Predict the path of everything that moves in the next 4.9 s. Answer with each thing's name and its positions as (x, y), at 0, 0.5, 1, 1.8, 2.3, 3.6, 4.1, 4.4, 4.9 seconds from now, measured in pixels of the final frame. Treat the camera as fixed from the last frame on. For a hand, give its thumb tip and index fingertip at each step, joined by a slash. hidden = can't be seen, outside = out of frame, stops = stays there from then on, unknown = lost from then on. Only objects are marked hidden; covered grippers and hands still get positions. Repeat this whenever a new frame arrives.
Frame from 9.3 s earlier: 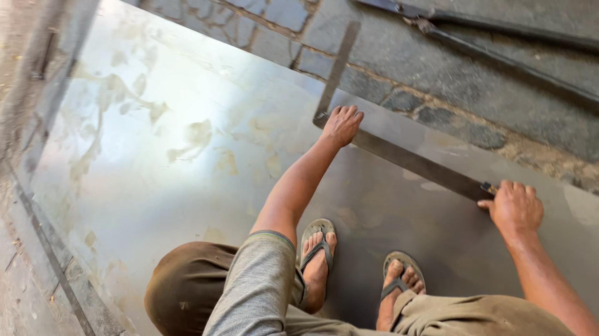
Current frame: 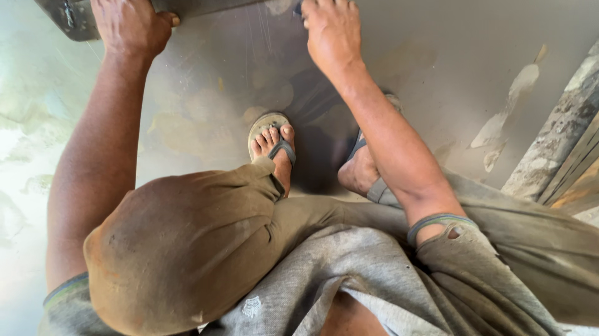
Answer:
L-shaped steel square: hidden outside outside outside outside (221, 17) (216, 54) (196, 105) (197, 83)
small black and yellow marking tool: (299, 9) (310, 1) (307, 0) (308, 3) (318, 76) outside (248, 28) (229, 47) (205, 73)
right hand: (305, 26)/(307, 20) (315, 14)/(319, 2) (312, 15)/(317, 9) (313, 16)/(319, 9) (316, 86)/(313, 77) (295, 15)/outside (274, 54)/(282, 21) (237, 95)/(230, 68) (215, 86)/(204, 65)

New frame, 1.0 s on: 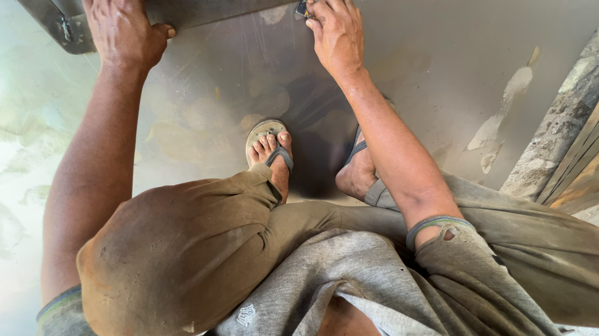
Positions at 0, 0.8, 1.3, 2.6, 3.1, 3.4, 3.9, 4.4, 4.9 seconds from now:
L-shaped steel square: (250, 5) (249, 8) outside (217, 27) (214, 63) (194, 112) (195, 91) (185, 102) (285, 305)
small black and yellow marking tool: (302, 8) (304, 11) (314, 82) outside (245, 37) (227, 56) (203, 81) (216, 75) hidden
right hand: (308, 22)/(313, 16) (309, 24)/(314, 17) (313, 92)/(310, 83) (291, 23)/outside (271, 61)/(278, 29) (235, 102)/(228, 76) (213, 94)/(202, 73) (230, 82)/(214, 61) outside

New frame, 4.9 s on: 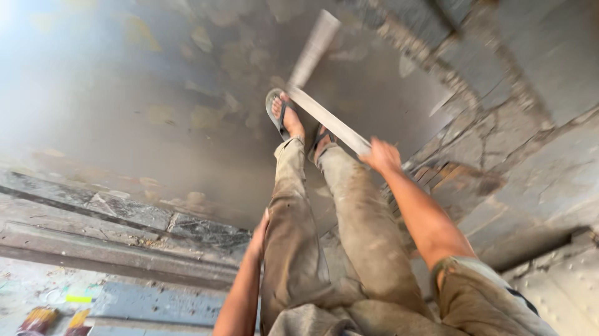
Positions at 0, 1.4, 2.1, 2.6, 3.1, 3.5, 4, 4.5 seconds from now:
L-shaped steel square: (329, 121) outside outside outside outside outside outside outside
left hand: (268, 212)/(275, 211) outside outside outside outside outside outside outside
right hand: (359, 155)/(371, 145) outside outside outside outside outside outside outside

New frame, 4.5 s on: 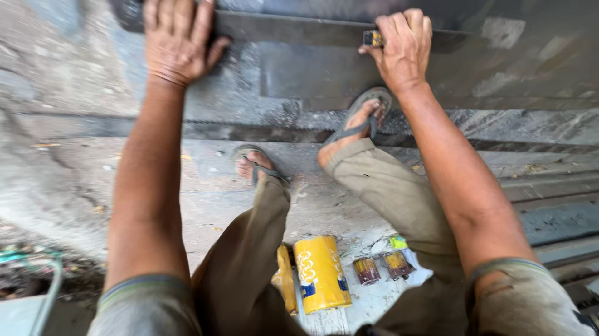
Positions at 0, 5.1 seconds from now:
L-shaped steel square: (285, 29) (249, 105)
small black and yellow marking tool: (373, 38) (287, 128)
left hand: (222, 42)/(203, 2) (219, 115)/(201, 92)
right hand: (369, 52)/(387, 28) (291, 135)/(290, 132)

